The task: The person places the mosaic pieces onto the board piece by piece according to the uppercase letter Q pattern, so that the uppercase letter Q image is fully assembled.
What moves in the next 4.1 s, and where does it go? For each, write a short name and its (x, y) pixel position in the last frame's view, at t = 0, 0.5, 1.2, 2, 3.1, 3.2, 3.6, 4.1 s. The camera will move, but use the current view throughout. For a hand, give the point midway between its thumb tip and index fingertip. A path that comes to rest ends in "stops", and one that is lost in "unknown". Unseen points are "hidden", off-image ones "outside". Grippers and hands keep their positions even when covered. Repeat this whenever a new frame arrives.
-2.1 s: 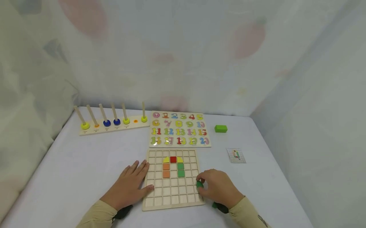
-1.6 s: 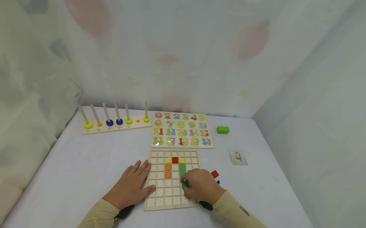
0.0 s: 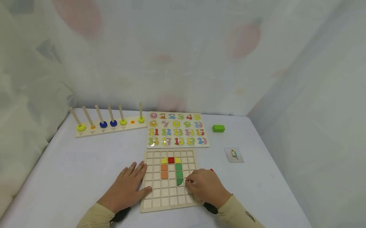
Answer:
red square tile: (212, 170) (212, 170) (212, 172) (174, 183) stops
right hand: (182, 184) (209, 180) (205, 177) (170, 188) (195, 180) (201, 181) (210, 189) (209, 185)

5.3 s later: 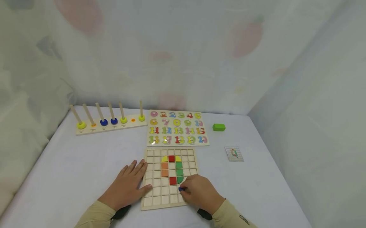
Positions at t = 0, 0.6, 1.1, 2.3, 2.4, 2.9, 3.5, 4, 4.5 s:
green quarter-circle tile: (214, 203) (214, 203) (217, 203) (163, 183) (164, 183) (164, 181) stops
left hand: (145, 176) (145, 176) (145, 175) (145, 176) (145, 176) (145, 176) (145, 176) (155, 174) (152, 173)
right hand: (176, 192) (201, 197) (209, 205) (161, 187) (162, 186) (161, 186) (163, 186) (177, 169) (181, 166)

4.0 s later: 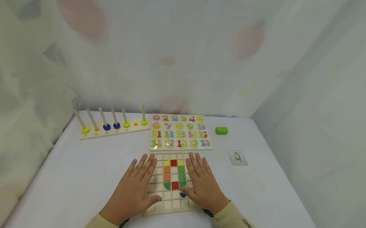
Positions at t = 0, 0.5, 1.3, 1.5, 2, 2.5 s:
right hand: (178, 173) (183, 170) (189, 169) stops

